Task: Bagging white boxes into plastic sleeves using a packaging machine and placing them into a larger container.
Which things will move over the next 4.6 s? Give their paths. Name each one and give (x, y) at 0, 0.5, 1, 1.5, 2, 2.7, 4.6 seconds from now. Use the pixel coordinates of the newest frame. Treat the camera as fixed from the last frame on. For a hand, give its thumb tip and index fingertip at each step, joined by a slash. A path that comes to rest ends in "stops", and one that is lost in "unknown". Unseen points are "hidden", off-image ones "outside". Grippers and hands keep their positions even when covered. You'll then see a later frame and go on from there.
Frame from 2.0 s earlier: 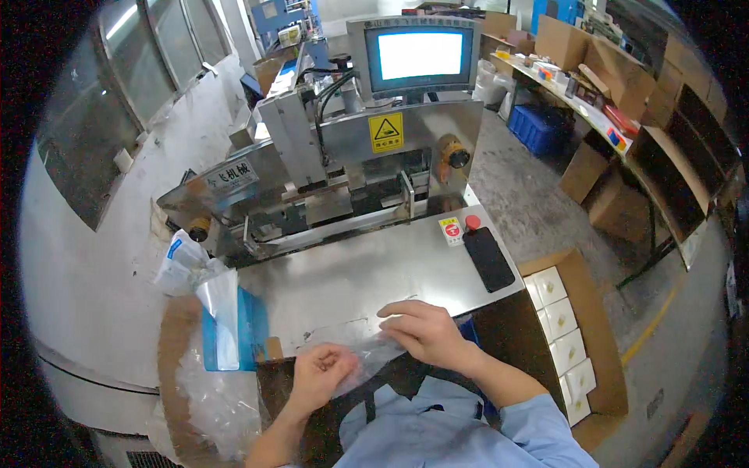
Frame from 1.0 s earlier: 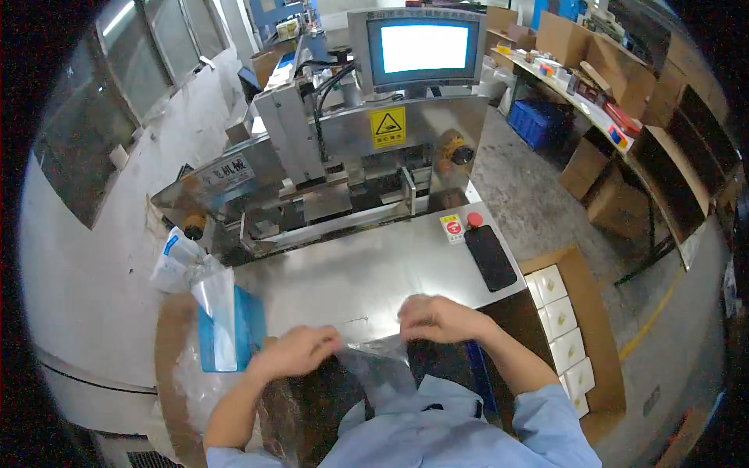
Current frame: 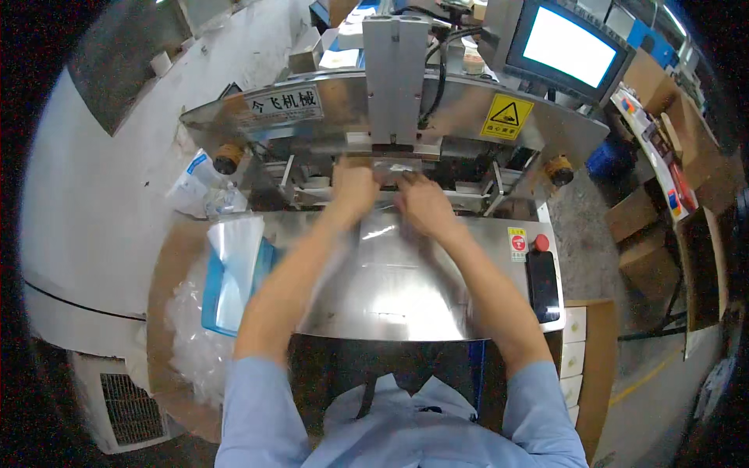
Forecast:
clear plastic sleeve: (384, 222) (387, 225) (387, 222) (390, 214) (387, 226) (408, 256) hidden
white box with gold logo: hidden hidden hidden (387, 227) (387, 227) (409, 257) hidden
left hand: (381, 192)/(372, 181) (413, 299)/(391, 268) (407, 301)/(386, 272) (394, 292)/(357, 263) (376, 261)/(345, 239) (358, 235)/(368, 239) (223, 258)/(220, 249)
right hand: (403, 199)/(404, 180) (406, 203)/(403, 178) (401, 184)/(407, 168) (409, 180)/(414, 164) (439, 237)/(447, 218) (426, 266)/(438, 225) (589, 372)/(592, 365)

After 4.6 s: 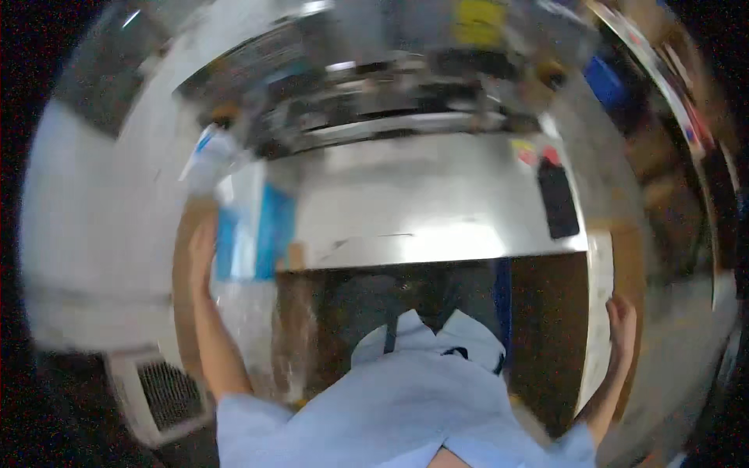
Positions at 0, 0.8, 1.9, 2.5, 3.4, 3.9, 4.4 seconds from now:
clear plastic sleeve: hidden (241, 187) (429, 310) (384, 172) (379, 151) (379, 146) (385, 135)
left hand: (215, 223)/(214, 218) (236, 178)/(238, 173) (392, 319)/(393, 311) (359, 138)/(353, 142) (408, 220)/(383, 194) (402, 224)/(380, 203) (385, 213)/(347, 192)
right hand: (611, 303)/(614, 295) (555, 240)/(562, 208) (479, 316)/(481, 313) (417, 132)/(420, 132) (393, 126)/(394, 101) (389, 111)/(393, 87) (397, 101)/(404, 95)

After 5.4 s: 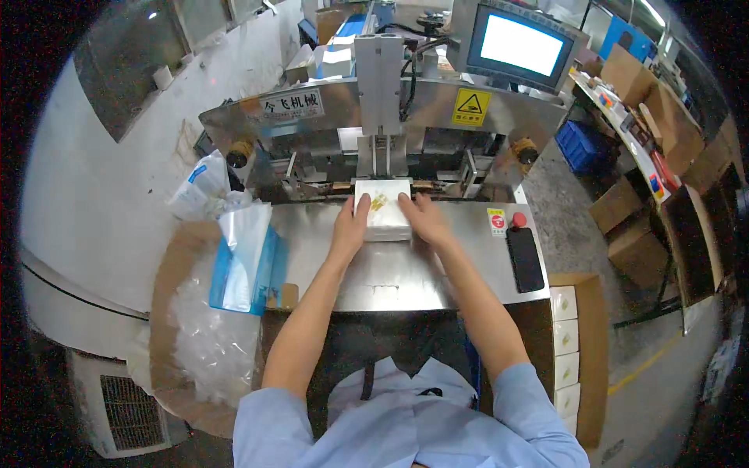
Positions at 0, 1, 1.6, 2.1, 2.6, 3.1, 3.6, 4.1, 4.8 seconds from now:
white box with gold logo: (383, 208) (579, 419) (563, 424) (560, 426) hidden hidden hidden (591, 412) (591, 412)
clear plastic sleeve: hidden hidden hidden hidden hidden (245, 227) (245, 226) (375, 294) (416, 310)
left hand: (371, 197)/(356, 196) (389, 191)/(378, 184) (363, 182)/(357, 181) (283, 210)/(288, 195) (167, 283)/(162, 276) (233, 213)/(230, 217) (232, 197)/(231, 193) (361, 300)/(358, 302) (392, 309)/(392, 304)
right hand: (402, 199)/(417, 194) (577, 424)/(596, 400) (541, 442)/(557, 434) (546, 438)/(558, 432) (564, 394)/(559, 397) (548, 299)/(551, 284) (475, 273)/(482, 244) (410, 296)/(418, 289) (435, 320)/(437, 315)

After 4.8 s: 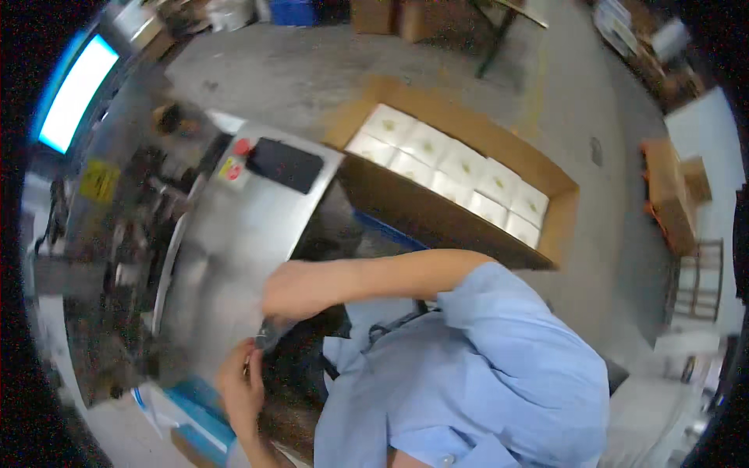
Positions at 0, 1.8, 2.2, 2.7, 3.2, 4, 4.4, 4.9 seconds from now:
clear plastic sleeve: (269, 333) (172, 305) (164, 303) (172, 285) (163, 311) (191, 299) hidden hidden
white box with gold logo: hidden hidden hidden (165, 306) (165, 306) (192, 297) (252, 177) (276, 164)
left hand: (259, 355)/(256, 350) (237, 304)/(216, 304) (234, 293)/(208, 292) (261, 324)/(215, 313) (217, 354)/(201, 346) (188, 321)/(197, 312) (180, 267)/(169, 261) (206, 214)/(199, 219)
right hand: (287, 322)/(286, 314) (170, 255)/(160, 243) (160, 254)/(155, 240) (155, 249)/(147, 233) (198, 263)/(193, 237) (203, 282)/(197, 246) (285, 151)/(282, 116) (312, 144)/(310, 123)

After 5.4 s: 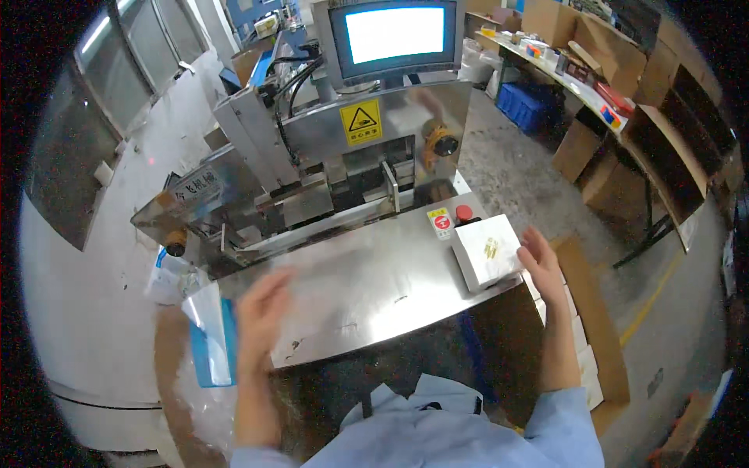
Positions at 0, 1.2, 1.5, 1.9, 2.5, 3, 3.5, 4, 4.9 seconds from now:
clear plastic sleeve: hidden (256, 299) (343, 356) (357, 369) (376, 381) (357, 360) (331, 250) (314, 246) (320, 253)
left hand: (280, 289)/(283, 274) (267, 331)/(270, 321) (334, 366)/(334, 359) (350, 371)/(348, 373) (358, 394)/(358, 387) (315, 343)/(313, 341) (303, 212)/(302, 215) (338, 277)/(318, 257) (353, 312)/(326, 292)
right hand: (523, 250)/(531, 229) (366, 338)/(370, 284) (363, 350)/(362, 333) (381, 354)/(377, 348) (400, 388)/(401, 381) (380, 324)/(379, 319) (347, 204)/(353, 206) (325, 229)/(320, 209) (313, 219)/(314, 199)

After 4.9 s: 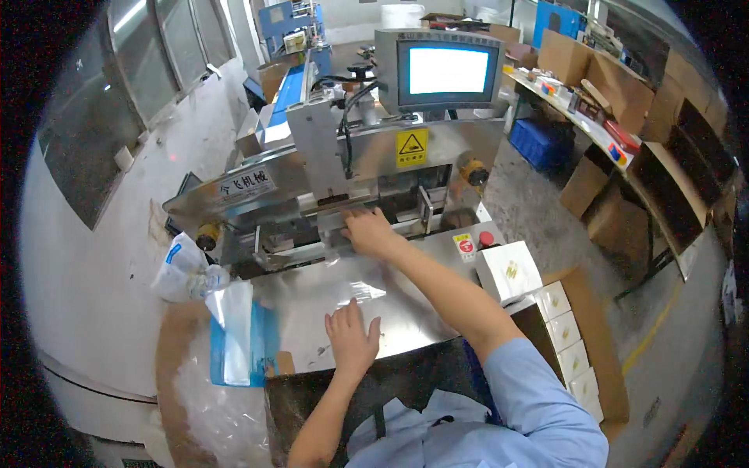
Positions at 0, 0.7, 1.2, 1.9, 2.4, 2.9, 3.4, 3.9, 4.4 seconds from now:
clear plastic sleeve: (355, 267) (353, 256) (355, 264) (425, 289) hidden hidden hidden hidden hidden
white box with gold logo: hidden (355, 263) (355, 263) (425, 289) (459, 290) stops
clear plastic sleeve: hidden hidden hidden hidden hidden hidden hidden (232, 305) (389, 376)
clear plastic offcut: hidden hidden hidden hidden (370, 245) (286, 277) hidden hidden hidden
left hand: (383, 323)/(359, 303) (367, 314)/(331, 297) (343, 282)/(319, 273) (426, 304)/(404, 287) (389, 250)/(375, 252) (242, 292)/(255, 275) (215, 322)/(204, 319) (217, 288)/(217, 283) (366, 369)/(365, 367)
right hand: (351, 234)/(353, 215) (378, 244)/(383, 221) (390, 273)/(399, 256) (448, 301)/(459, 267) (460, 361)/(458, 325) (453, 367)/(449, 335) (440, 372)/(433, 342) (440, 367)/(436, 328) (399, 341)/(404, 335)

